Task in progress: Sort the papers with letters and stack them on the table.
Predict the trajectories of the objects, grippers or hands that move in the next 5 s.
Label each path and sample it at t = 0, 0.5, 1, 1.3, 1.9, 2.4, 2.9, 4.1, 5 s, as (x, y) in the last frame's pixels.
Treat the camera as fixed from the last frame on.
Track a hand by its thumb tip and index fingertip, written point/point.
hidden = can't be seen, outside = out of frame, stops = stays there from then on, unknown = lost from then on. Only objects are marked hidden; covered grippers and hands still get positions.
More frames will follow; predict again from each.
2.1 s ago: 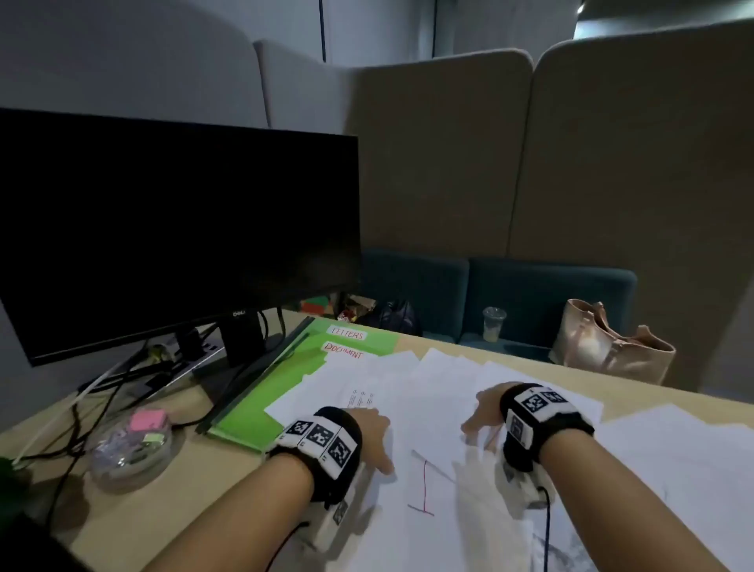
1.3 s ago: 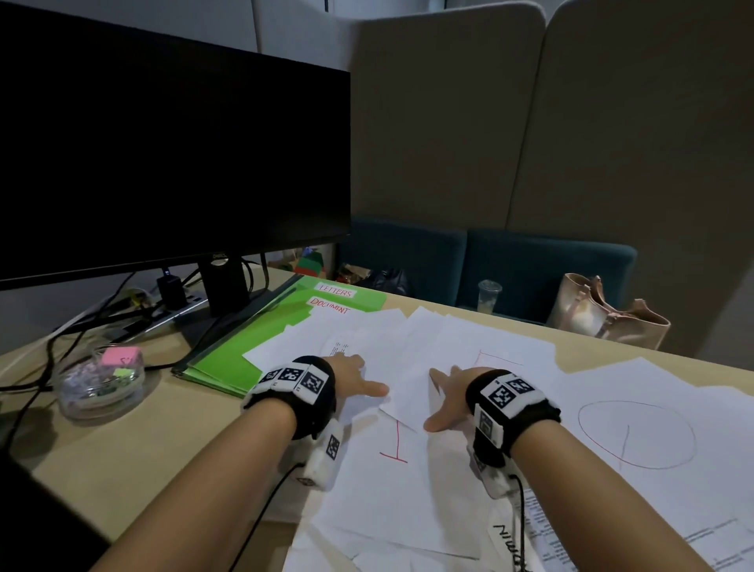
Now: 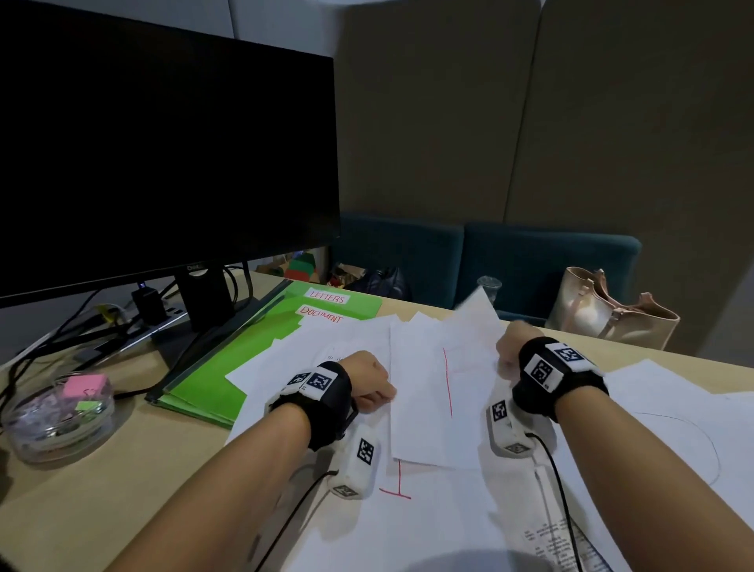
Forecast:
white sheet with red letter F: (445, 387) (488, 283) (464, 302) (458, 317) (463, 324) (445, 348) (386, 390) (443, 337) (534, 425)
white sheet with red letter J: (395, 478) (403, 459) (400, 462) (398, 464) (357, 448) (361, 446) (330, 475) (394, 346) hidden
left hand: (385, 401)/(380, 383) (377, 426)/(340, 378) (369, 446)/(333, 385) (364, 459)/(334, 393) (335, 394)/(366, 359) (300, 427)/(290, 374) (282, 435)/(283, 380) (326, 372)/(315, 349) (335, 386)/(313, 355)
right hand: (505, 351)/(509, 344) (547, 272)/(557, 262) (528, 285)/(526, 279) (520, 301)/(514, 297) (526, 306)/(510, 303) (502, 314)/(488, 314) (440, 340)/(419, 344) (488, 269)/(499, 255) (406, 360)/(415, 322)

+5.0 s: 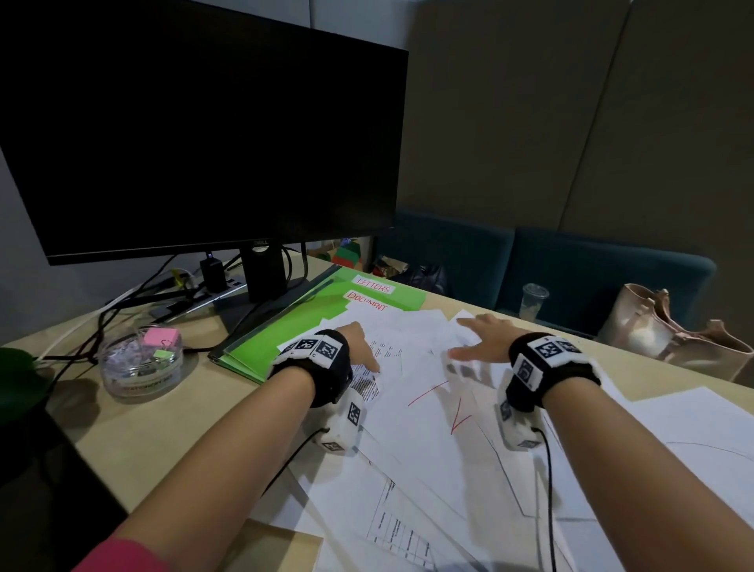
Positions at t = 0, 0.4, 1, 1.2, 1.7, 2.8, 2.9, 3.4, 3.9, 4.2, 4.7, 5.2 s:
printed sheet with dense table: (377, 372) (376, 365) (383, 355) (373, 352) (356, 297) (498, 298) (496, 307) (464, 337) (469, 342) (471, 348) (468, 347) (471, 357)
printed sheet headed TASKLIST: hidden hidden hidden hidden hidden (431, 473) (431, 473) (435, 474) (420, 440) (383, 370) (383, 313) (390, 231)
left hand: (376, 369)/(358, 338) (365, 376)/(351, 361) (359, 345)/(359, 337) (355, 335)/(355, 334) (332, 247)/(345, 244) (388, 395)/(375, 391) (390, 408)/(376, 397) (381, 439)/(379, 417) (378, 383)/(379, 374) (369, 299)/(373, 301) (363, 224)/(372, 214) (309, 187)/(304, 183)
right hand: (449, 353)/(461, 318) (445, 392)/(464, 348) (432, 376)/(434, 335) (405, 388)/(405, 347) (421, 374)/(429, 341) (558, 304)/(555, 299) (556, 311)/(556, 308) (525, 330)/(524, 329) (528, 336)/(524, 335) (526, 340)/(523, 341) (525, 351)/(524, 357) (525, 337)/(523, 338)

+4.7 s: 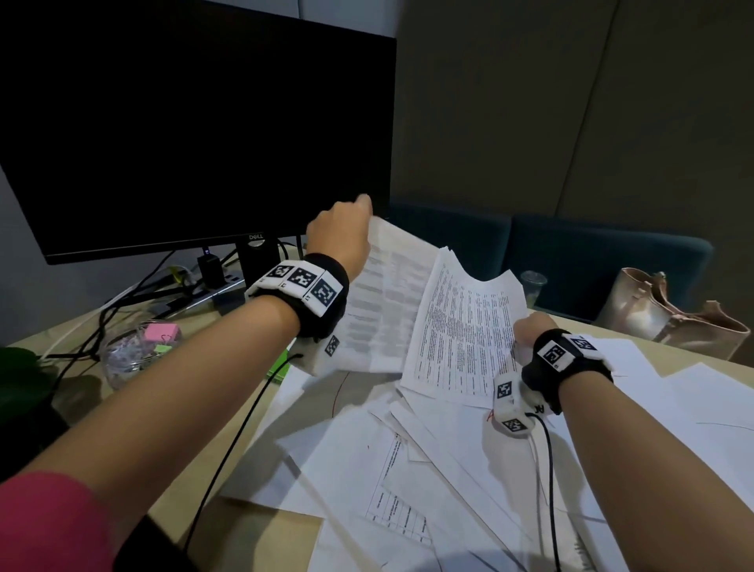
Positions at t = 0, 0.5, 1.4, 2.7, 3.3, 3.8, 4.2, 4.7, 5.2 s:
printed sheet with dense table: (463, 333) (464, 343) (499, 310) (496, 301) (482, 302) (475, 303) (461, 309) (475, 338) (484, 344)
printed sheet headed TASKLIST: (377, 301) (382, 220) (441, 346) (447, 343) (441, 347) (436, 352) (422, 365) (457, 356) (467, 356)
printed sheet marked IT in red: (403, 498) (403, 498) (403, 498) (425, 465) (322, 360) (320, 308) (355, 285) (399, 360) (414, 384)
left hand: (356, 214)/(364, 203) (301, 178)/(296, 175) (383, 370)/(380, 362) (386, 443)/(385, 411) (312, 279)/(323, 279) (307, 224)/(324, 229) (346, 188)/(364, 192) (425, 275)/(436, 281) (425, 357)/(415, 304)
right hand: (520, 335)/(520, 342) (520, 322)/(519, 323) (486, 345)/(497, 347) (512, 342)/(508, 346) (504, 339)/(499, 343) (501, 337)/(494, 340) (491, 348)/(474, 341) (485, 306)/(479, 331) (495, 309)/(485, 332)

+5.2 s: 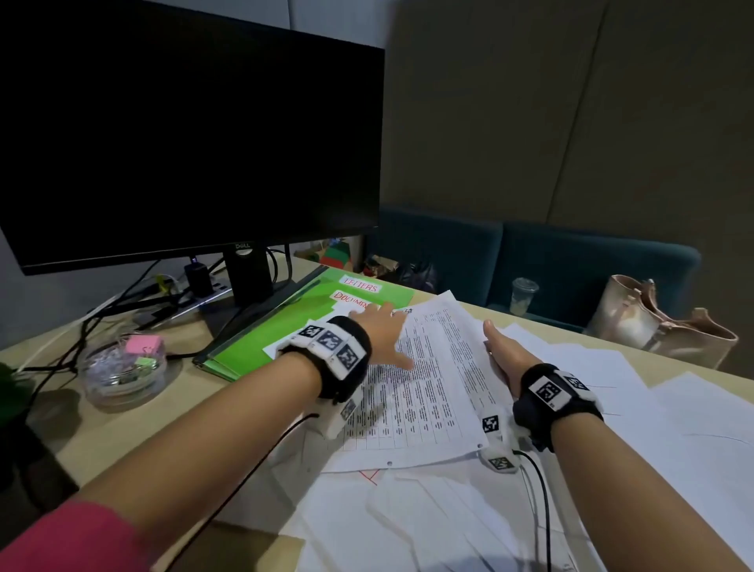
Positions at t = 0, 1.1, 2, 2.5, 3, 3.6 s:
printed sheet headed TASKLIST: (457, 366) (419, 188) (398, 192) (402, 194) (440, 175) (471, 201)
printed sheet marked IT in red: (403, 395) (410, 286) (389, 282) (392, 282) (423, 256) (440, 271)
left hand: (413, 368)/(404, 314) (366, 300)/(343, 287) (350, 296)/(336, 274) (342, 288)/(332, 267) (332, 359)/(306, 319) (363, 398)/(326, 353)
right hand: (484, 319)/(474, 342) (460, 298)/(457, 282) (435, 303)/(432, 281) (442, 297)/(451, 274) (461, 288)/(462, 276) (476, 295)/(480, 290)

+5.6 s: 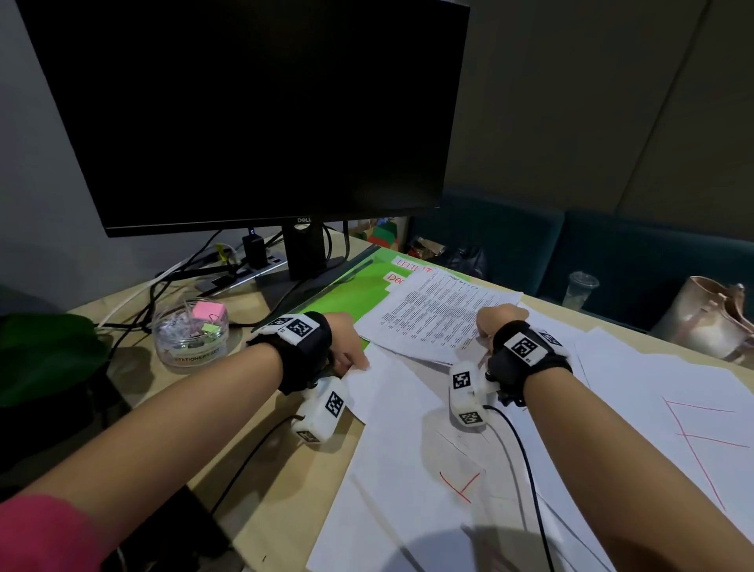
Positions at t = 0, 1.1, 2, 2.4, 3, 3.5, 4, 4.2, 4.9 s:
printed sheet marked IT in red: (434, 314) (377, 303) stops
white sheet with small red letter I: (459, 486) (459, 486) (459, 486) (473, 495) (455, 450) (446, 428) (430, 424) stops
left hand: (364, 373)/(353, 361) (377, 369)/(371, 361) (408, 356)/(392, 336) (435, 383)/(424, 373) (466, 350)/(447, 344) (453, 350)/(446, 347) (428, 366)/(426, 357) (426, 365)/(419, 362) (432, 362)/(432, 358)
right hand: (481, 320)/(488, 317) (473, 318)/(469, 316) (526, 376)/(539, 364) (505, 404)/(517, 353) (495, 376)/(508, 337) (454, 382)/(487, 333) (499, 392)/(518, 375) (480, 388)/(499, 335) (469, 385)/(475, 344)

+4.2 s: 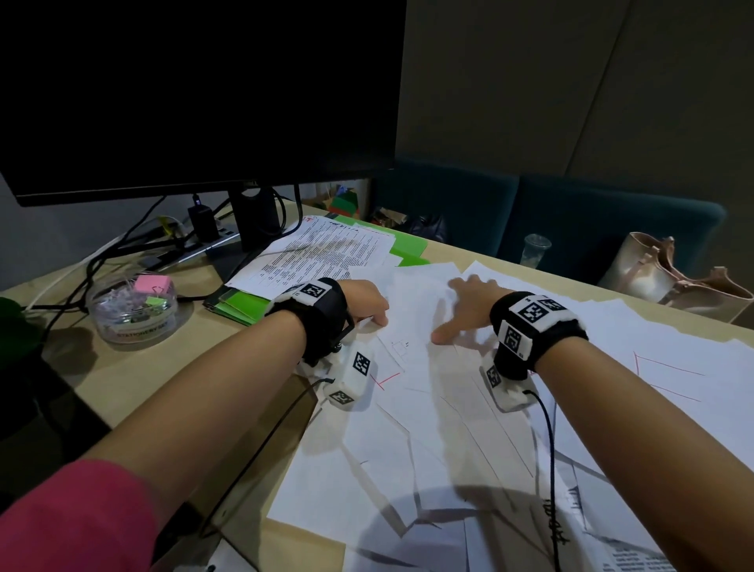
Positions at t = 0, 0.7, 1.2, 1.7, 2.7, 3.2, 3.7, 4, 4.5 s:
printed sheet with red word at its edge: hidden hidden hidden (398, 331) (428, 165) (387, 260) (336, 262) (315, 254) (315, 254)
left hand: (383, 323)/(376, 320) (389, 320)/(389, 316) (405, 349)/(393, 342) (379, 271)/(375, 252) (359, 233)/(353, 215) (333, 264)/(327, 252) (278, 267)/(273, 255) (335, 300)/(315, 302) (365, 305)/(353, 281)
right hand: (435, 341)/(453, 291) (425, 338)/(431, 300) (437, 320)/(398, 319) (449, 287)/(430, 262) (499, 187)/(493, 192) (432, 285)/(436, 278) (377, 288)/(377, 288) (350, 301)/(350, 280) (448, 327)/(450, 278)

